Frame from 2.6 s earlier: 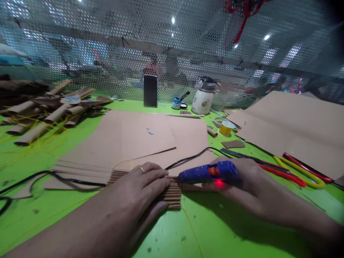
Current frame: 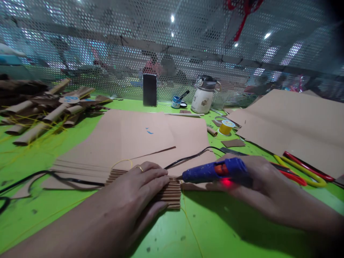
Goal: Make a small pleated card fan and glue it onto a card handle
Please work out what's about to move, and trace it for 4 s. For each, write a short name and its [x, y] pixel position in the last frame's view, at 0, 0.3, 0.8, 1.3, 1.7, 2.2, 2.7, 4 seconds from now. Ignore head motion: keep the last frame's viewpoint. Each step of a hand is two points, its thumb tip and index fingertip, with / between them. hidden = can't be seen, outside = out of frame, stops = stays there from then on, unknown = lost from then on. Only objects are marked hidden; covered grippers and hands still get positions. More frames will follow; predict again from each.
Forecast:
right hand: [222, 182]/[214, 183] [217, 181]/[215, 185] [219, 179]/[223, 186] [218, 181]/[219, 187] [216, 182]/[216, 185] [220, 181]/[222, 186] [216, 178]/[217, 184] [219, 180]/[221, 186]

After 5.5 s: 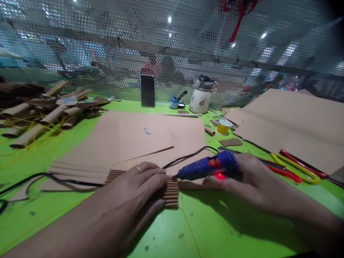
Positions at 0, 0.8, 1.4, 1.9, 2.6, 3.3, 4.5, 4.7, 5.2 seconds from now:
blue hot glue gun: [211, 166] [207, 169] [211, 170] [212, 169] [214, 169] [213, 170] [212, 171] [212, 171] [214, 174]
left hand: [166, 198]/[173, 186] [166, 197]/[173, 183] [165, 199]/[172, 186] [165, 198]/[172, 188] [168, 200]/[174, 189] [166, 200]/[173, 187] [163, 200]/[175, 188] [166, 198]/[173, 192] [168, 195]/[172, 196]
right hand: [211, 177]/[211, 180] [210, 179]/[212, 184] [214, 179]/[216, 184] [217, 179]/[215, 184] [215, 180]/[220, 185] [215, 179]/[220, 185] [216, 181]/[221, 186] [216, 182]/[221, 187] [218, 184]/[223, 190]

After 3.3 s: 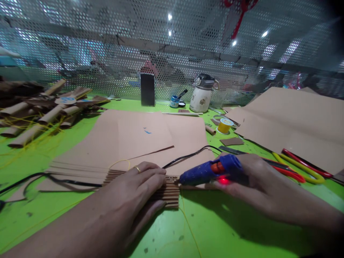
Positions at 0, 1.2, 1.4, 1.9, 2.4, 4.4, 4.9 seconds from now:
blue hot glue gun: [214, 170] [213, 171] [213, 171] [215, 174] [215, 173] hidden [223, 182]
left hand: [166, 201]/[174, 187] [163, 201]/[175, 189] [166, 199]/[173, 192] [168, 196]/[172, 196] [166, 200]/[176, 190] [151, 202]/[169, 189] [154, 202]/[168, 187]

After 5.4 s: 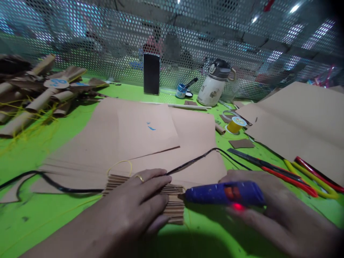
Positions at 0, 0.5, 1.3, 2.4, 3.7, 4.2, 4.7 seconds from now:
left hand: [162, 210]/[171, 198] [166, 205]/[177, 201] [170, 204]/[180, 198] [170, 206]/[178, 196] [170, 206]/[179, 196] stops
right hand: [235, 203]/[223, 192] [240, 199]/[226, 198] [244, 202]/[228, 202] [239, 199]/[225, 202] [236, 198]/[226, 203] [237, 197]/[228, 203] [243, 204]/[236, 211]

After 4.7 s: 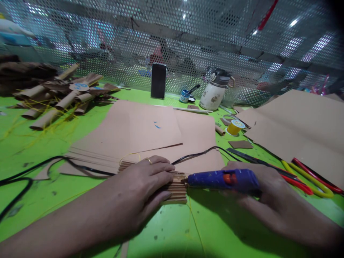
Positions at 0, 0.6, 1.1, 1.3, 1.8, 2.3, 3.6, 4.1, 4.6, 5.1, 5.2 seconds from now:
blue hot glue gun: [225, 180] [223, 180] [222, 177] [220, 177] [221, 179] [223, 178] [224, 179] [221, 174] [220, 176] [220, 179] [220, 179]
left hand: [174, 189]/[183, 184] [175, 188]/[180, 189] [175, 189]/[182, 183] [176, 189]/[179, 184] [175, 188]/[181, 183] [174, 190]/[180, 184] [172, 189]/[174, 189] [173, 187]/[174, 190] [177, 188]/[175, 193] stops
right hand: [238, 189]/[231, 194] [233, 189]/[227, 193] [228, 187]/[224, 192] [230, 185]/[224, 191] [229, 186]/[223, 193] [232, 185]/[225, 191] [231, 188]/[225, 190] [224, 183]/[227, 191] [227, 185]/[225, 192] stops

